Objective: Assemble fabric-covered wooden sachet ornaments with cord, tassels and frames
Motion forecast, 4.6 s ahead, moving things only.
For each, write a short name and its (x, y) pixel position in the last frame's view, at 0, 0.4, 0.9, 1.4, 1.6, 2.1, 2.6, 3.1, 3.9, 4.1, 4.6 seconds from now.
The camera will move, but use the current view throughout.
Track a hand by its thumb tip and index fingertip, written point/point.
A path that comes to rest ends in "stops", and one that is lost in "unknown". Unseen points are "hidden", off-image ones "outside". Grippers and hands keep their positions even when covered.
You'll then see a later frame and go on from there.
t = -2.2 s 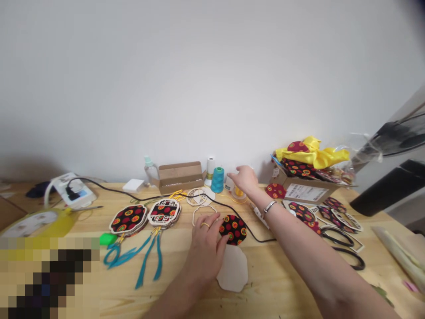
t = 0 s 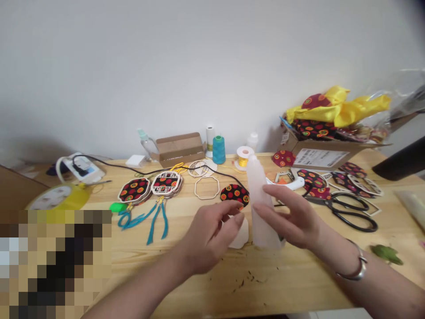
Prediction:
translucent plastic glue bottle: (262, 206) (272, 210) (269, 200) (259, 205) (256, 204) (252, 207) (252, 208) (251, 209) (253, 204) stops
left hand: (242, 215)/(250, 217) (227, 210)/(225, 216) (228, 251)/(233, 240) (246, 252)/(246, 248) (253, 258)/(248, 238) (279, 299)/(247, 248) (285, 300)/(251, 243) (284, 315)/(256, 249) stops
right hand: (264, 212)/(252, 205) (257, 213)/(264, 199) (260, 212)/(262, 191) (251, 215)/(253, 200) (249, 214)/(252, 200) (246, 217)/(248, 203) (245, 217)/(248, 203) (243, 219)/(245, 205) (244, 215)/(248, 207) stops

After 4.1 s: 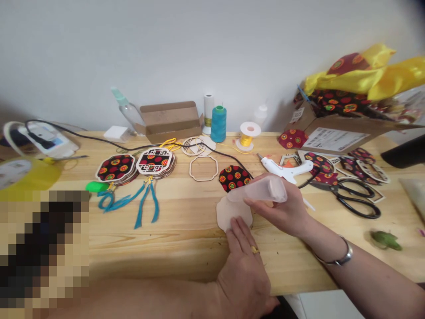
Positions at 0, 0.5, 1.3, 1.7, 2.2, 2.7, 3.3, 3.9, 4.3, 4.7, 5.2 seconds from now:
translucent plastic glue bottle: (262, 190) (259, 191) (271, 185) (258, 195) (268, 186) (273, 188) (272, 192) (271, 193) (271, 198) (271, 200) (258, 198)
left hand: (280, 294)/(253, 232) (278, 295)/(253, 233) (278, 295)/(252, 231) (277, 294)/(253, 231) (276, 294)/(252, 231) (278, 296)/(252, 232) (287, 302)/(252, 230) (232, 254)/(235, 236) (233, 251)/(234, 233) (232, 255)/(233, 237) (231, 254)/(234, 238)
right hand: (247, 199)/(253, 191) (245, 201)/(250, 192) (256, 193)/(263, 192) (245, 206)/(249, 193) (255, 194)/(261, 192) (261, 198)/(265, 199) (260, 203)/(264, 197) (262, 206)/(266, 202) (261, 212)/(266, 205) (256, 215)/(264, 210) (242, 212)/(250, 202)

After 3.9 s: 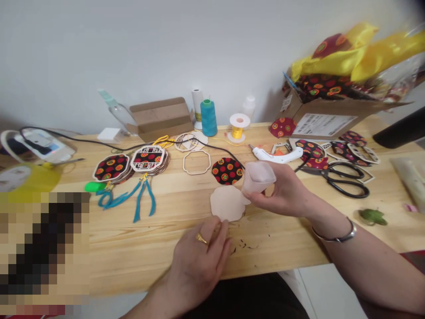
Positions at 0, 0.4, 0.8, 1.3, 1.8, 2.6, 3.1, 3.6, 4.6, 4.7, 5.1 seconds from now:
translucent plastic glue bottle: (257, 180) (257, 184) (256, 186) (244, 185) (240, 185) (240, 199) (241, 199) (245, 191) (249, 203) (250, 202) (258, 196)
left hand: (225, 239)/(227, 223) (226, 237)/(227, 221) (225, 240)/(225, 224) (224, 239)/(226, 225) (225, 240)/(225, 226) (222, 240)/(225, 234) (209, 230)/(212, 218) (211, 231)/(214, 221) (214, 231)/(218, 218) stops
right hand: (249, 192)/(252, 189) (248, 198)/(252, 191) (242, 201)/(249, 196) (230, 199)/(237, 190) (227, 195)/(236, 188) (228, 215)/(231, 198) (231, 217)/(234, 203) (233, 209)/(235, 195) (239, 222)/(242, 210) (241, 221)/(243, 210) (250, 214)/(250, 205)

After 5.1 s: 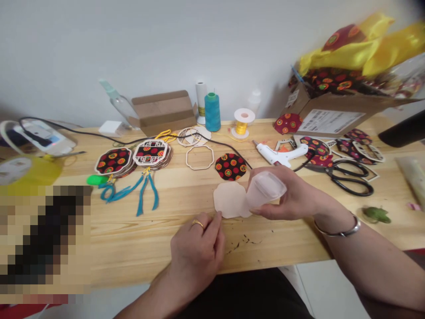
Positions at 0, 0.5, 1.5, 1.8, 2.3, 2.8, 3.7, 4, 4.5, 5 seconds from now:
translucent plastic glue bottle: (264, 191) (262, 172) (255, 184) (255, 185) (302, 127) (286, 113) (264, 118) (264, 117) (267, 114) (267, 114)
left hand: (217, 226)/(221, 213) (217, 225)/(222, 212) (217, 225)/(221, 213) (215, 224)/(221, 212) (213, 224)/(216, 210) (220, 194)/(224, 183) (214, 186)/(219, 184) (213, 185)/(218, 183) (213, 179)/(217, 179) (219, 178)/(222, 182)
right hand: (255, 209)/(255, 200) (249, 187)/(252, 179) (246, 199)/(250, 188) (246, 202)/(247, 189) (338, 138)/(299, 115) (277, 122)/(278, 99) (257, 118)/(262, 112) (259, 121)/(264, 111) (240, 178)/(239, 180) (239, 171)/(238, 175)

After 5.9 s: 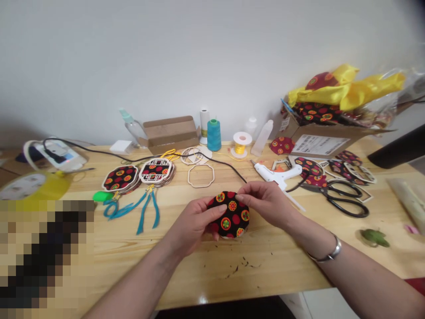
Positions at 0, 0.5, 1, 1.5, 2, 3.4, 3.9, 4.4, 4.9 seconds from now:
black fabric piece with red and yellow circles: (228, 214) (231, 202) (232, 215) (231, 217) stops
left hand: (229, 206)/(233, 207) (223, 201)/(220, 206) (222, 214)/(216, 223) (221, 219)/(214, 226) (221, 220)/(212, 227) (220, 212)/(208, 224) (223, 220)/(227, 205) (224, 226)/(230, 211) (225, 228)/(228, 213)
right hand: (235, 197)/(237, 200) (241, 190)/(244, 195) (243, 204)/(246, 208) (243, 206)/(245, 209) (244, 207)/(247, 211) (242, 206)/(247, 207) (243, 199)/(240, 196) (241, 204)/(238, 202) (242, 210)/(239, 209)

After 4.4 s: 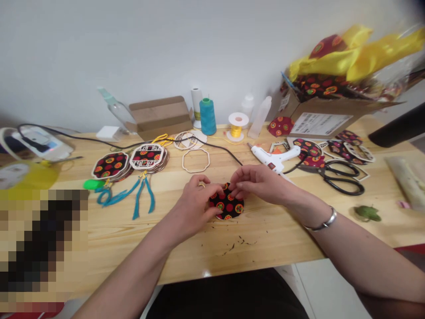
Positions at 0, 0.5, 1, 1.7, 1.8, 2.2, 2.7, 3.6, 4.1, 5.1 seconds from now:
left hand: (219, 208)/(225, 194) (220, 210)/(223, 196) (220, 210)/(222, 195) (218, 201)/(224, 197) (219, 201)/(225, 198) (218, 202)/(225, 198) (219, 204)/(225, 208) (211, 197)/(217, 192) (209, 195)/(217, 182) (211, 200)/(219, 181)
right hand: (236, 186)/(233, 184) (236, 192)/(234, 192) (236, 186)/(232, 184) (236, 181)/(231, 176) (236, 183)/(230, 178) (237, 183)/(231, 180) (237, 199)/(228, 195) (236, 190)/(228, 187) (232, 187)/(226, 180) (235, 191)/(228, 185)

